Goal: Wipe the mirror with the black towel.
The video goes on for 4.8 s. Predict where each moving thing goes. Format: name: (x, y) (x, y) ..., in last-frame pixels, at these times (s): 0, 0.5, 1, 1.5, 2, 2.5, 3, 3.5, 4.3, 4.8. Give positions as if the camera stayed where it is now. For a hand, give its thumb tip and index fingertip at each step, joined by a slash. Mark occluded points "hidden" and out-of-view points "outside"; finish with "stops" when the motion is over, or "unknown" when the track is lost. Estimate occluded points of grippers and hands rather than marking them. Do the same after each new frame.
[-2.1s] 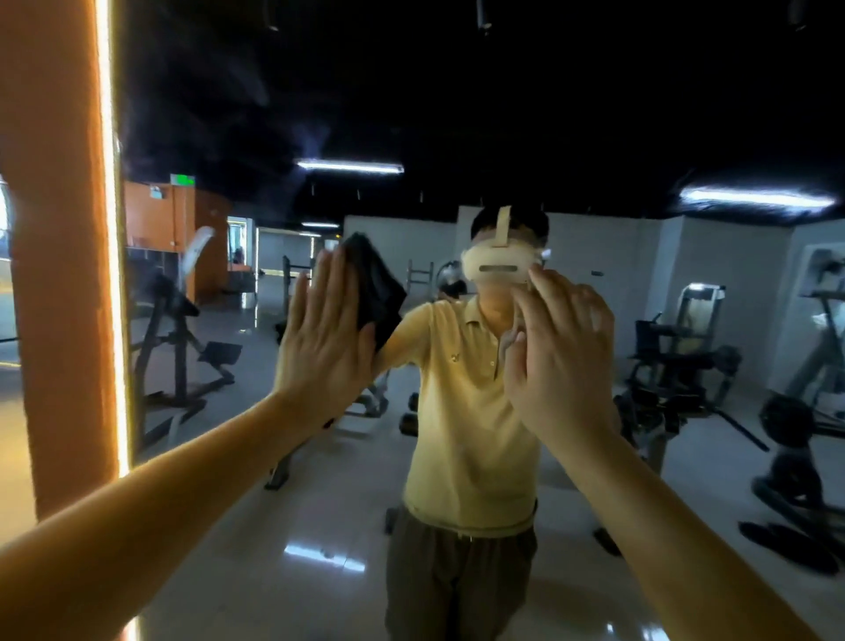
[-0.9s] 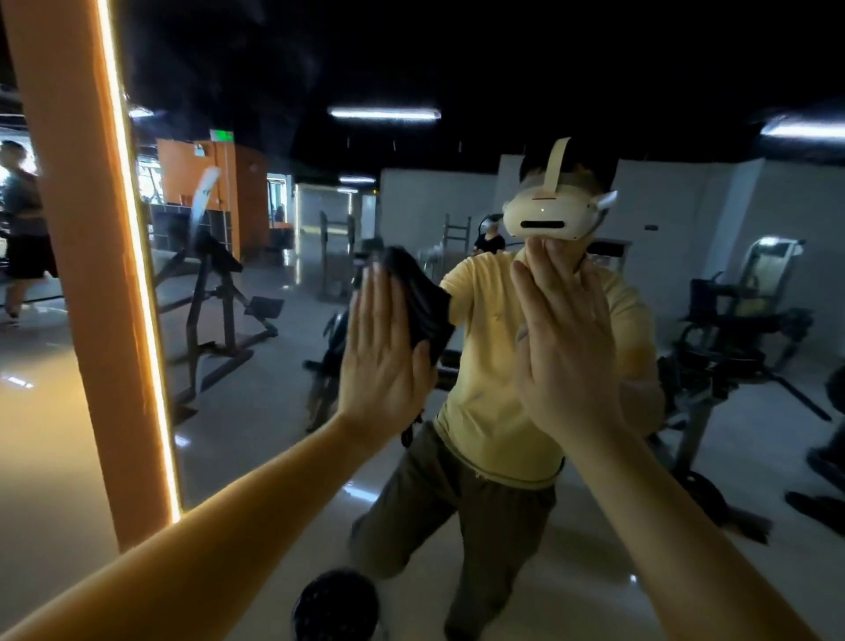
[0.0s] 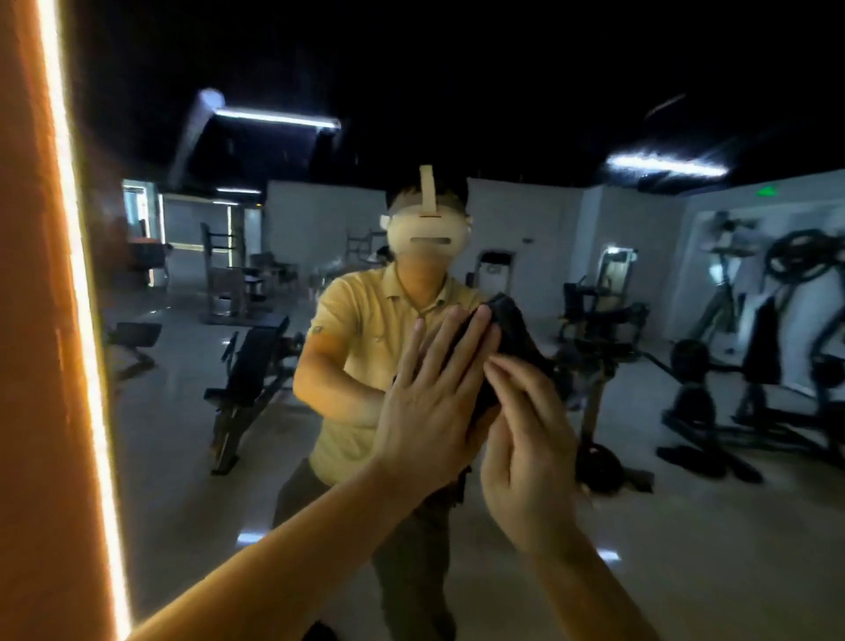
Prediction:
black towel: (491, 352) (498, 331) (620, 423) (516, 470) (364, 526) (337, 510) (354, 480) (564, 518) (388, 571) (542, 601)
left hand: (493, 387)/(485, 322) (294, 420)/(291, 361) (339, 457)/(310, 393) (317, 498)/(283, 434) (291, 521)/(283, 438) (281, 510)/(287, 432) (249, 561)/(247, 504) (327, 560)/(287, 503) (276, 607)/(268, 550) (276, 610)/(253, 552)
right hand: (507, 394)/(499, 356) (463, 352)/(496, 299) (583, 420)/(637, 385) (477, 479)/(513, 430) (350, 553)/(344, 508) (304, 546)/(304, 496) (314, 498)/(330, 445) (534, 525)/(576, 475) (344, 587)/(379, 540) (506, 596)/(551, 566)

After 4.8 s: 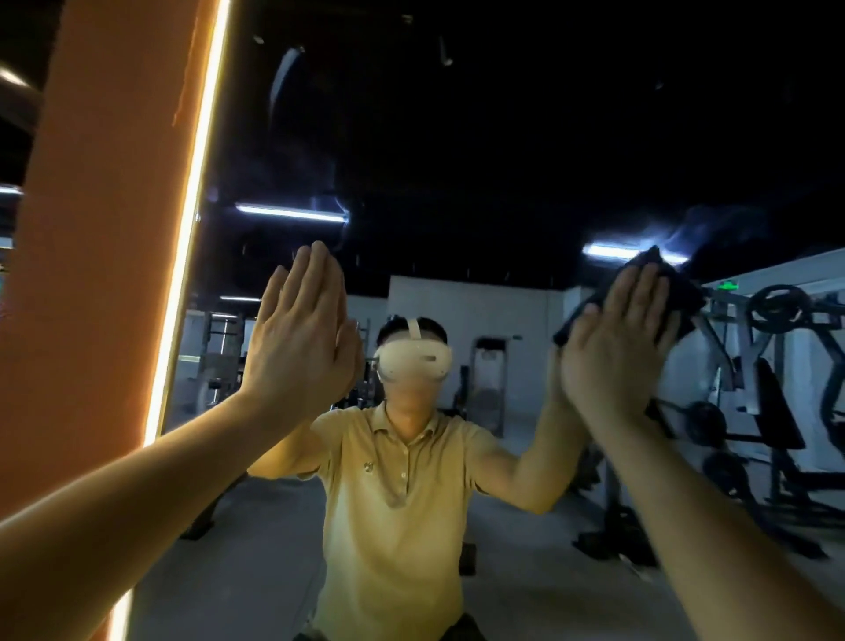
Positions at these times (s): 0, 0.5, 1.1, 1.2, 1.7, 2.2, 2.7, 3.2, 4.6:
black towel: (639, 304) (620, 362) (481, 464) (623, 433) (429, 535) (310, 539) (724, 563) (778, 479) (765, 192)
left hand: (348, 318)/(327, 261) (377, 392)/(343, 330) (376, 398)/(340, 329) (386, 401)/(341, 328) (339, 487)/(328, 408) (253, 541)/(274, 501) (435, 569)/(379, 483) (573, 492)/(539, 420) (576, 263)/(541, 208)
right hand: (600, 303)/(641, 268) (585, 386)/(603, 335) (464, 508)/(455, 445) (589, 462)/(603, 406) (421, 581)/(388, 519) (279, 599)/(259, 537) (695, 580)/(741, 536) (746, 511)/(764, 448) (729, 203)/(763, 160)

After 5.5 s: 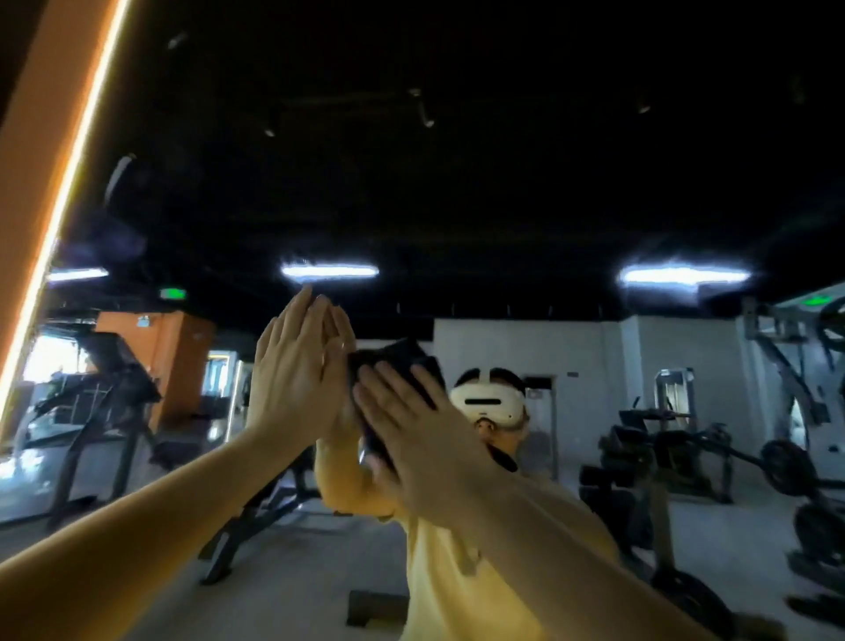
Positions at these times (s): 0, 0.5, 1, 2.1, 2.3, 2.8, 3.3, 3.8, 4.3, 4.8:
black towel: (399, 390) (587, 472) (676, 612) (655, 433) outside outside (655, 363) (744, 447) outside outside
left hand: (333, 335)/(323, 297) (454, 550)/(440, 474) (478, 633)/(433, 538) (622, 420)/(590, 359) (647, 401)/(600, 340) (678, 338)/(622, 281) (633, 328)/(581, 284) (702, 420)/(650, 357) (806, 523)/(745, 440) (802, 526)/(744, 441)
right hand: (371, 447)/(368, 380) (536, 502)/(554, 445) outside/(637, 570) (625, 490)/(609, 418) outside (842, 274)/outside (645, 421)/(613, 363) (686, 503)/(695, 428) outside outside

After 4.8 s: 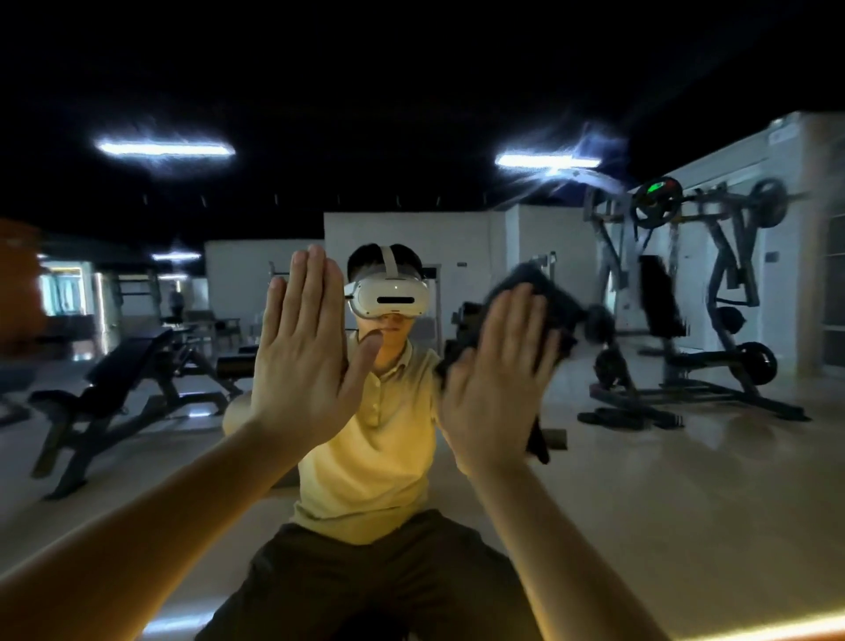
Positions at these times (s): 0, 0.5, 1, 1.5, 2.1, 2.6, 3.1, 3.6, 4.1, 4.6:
black towel: (518, 324) (624, 411) (456, 492) (477, 478) (523, 377) (632, 184) (640, 145) (566, 210) (483, 222) (626, 141)
left hand: (369, 333)/(327, 262) (349, 452)/(320, 383) (332, 481)/(312, 411) (450, 445)/(438, 376) (485, 405)/(465, 340) (533, 287)/(484, 230) (503, 225)/(472, 166) (515, 210)/(506, 160) (474, 161)/(481, 173) (651, 143)/(650, 94)
right hand: (475, 344)/(516, 294) (600, 428)/(640, 387) (432, 540)/(423, 480) (455, 538)/(439, 479) (498, 426)/(493, 361) (573, 228)/(602, 164) (587, 178)/(621, 121) (578, 190)/(567, 159) (563, 248)/(565, 226) (740, 202)/(731, 184)

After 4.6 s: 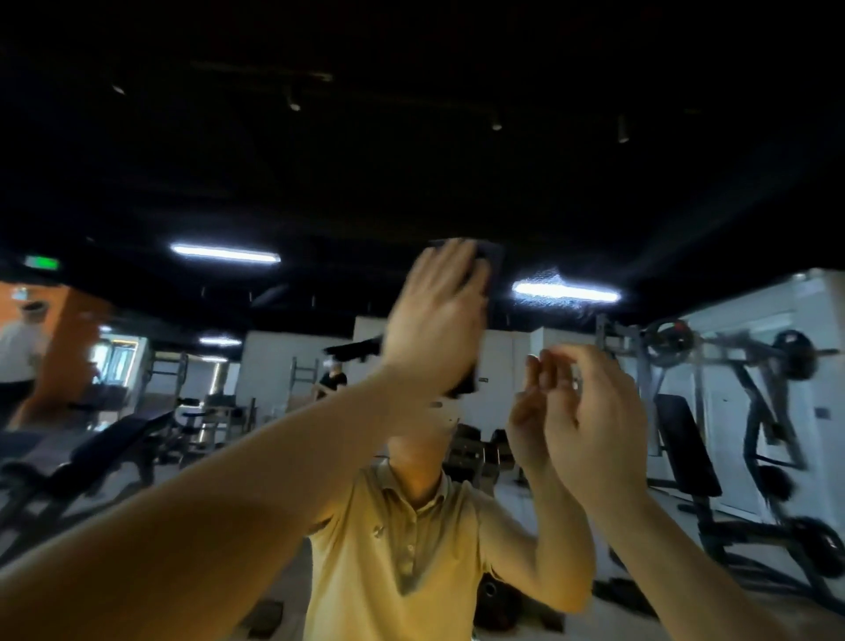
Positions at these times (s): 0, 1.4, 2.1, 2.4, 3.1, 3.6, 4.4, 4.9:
black towel: (456, 304) (346, 287) (548, 271) (661, 342) (699, 427) (546, 465) outside outside
left hand: (476, 309)/(477, 265) (370, 286)/(340, 233) (586, 273)/(550, 220) (693, 355)/(683, 295) (722, 451)/(702, 383) (594, 488)/(560, 420) outside/(686, 603) outside
right hand: (557, 378)/(549, 357) (468, 401)/(489, 344) (654, 386)/(675, 329) (748, 398)/(744, 348) (766, 467)/(739, 411) (699, 542)/(684, 470) outside/(723, 597) outside/(765, 627)

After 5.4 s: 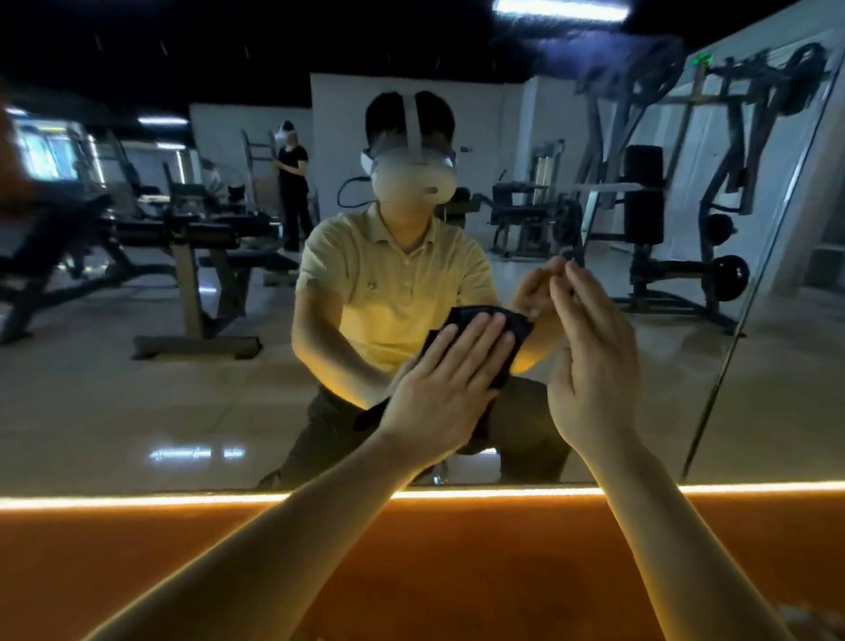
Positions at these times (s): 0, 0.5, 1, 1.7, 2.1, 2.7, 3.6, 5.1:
black towel: (475, 357) (537, 299) (462, 149) outside outside outside outside (644, 185)
left hand: (490, 382)/(493, 324) (568, 321)/(557, 259) (502, 158)/(452, 85) outside outside outside outside (672, 201)/(652, 129)
right hand: (567, 336)/(564, 280) (599, 318)/(587, 271) (629, 234)/(614, 177) (657, 100)/(650, 47) outside (625, 15)/outside outside (822, 162)/(837, 95)

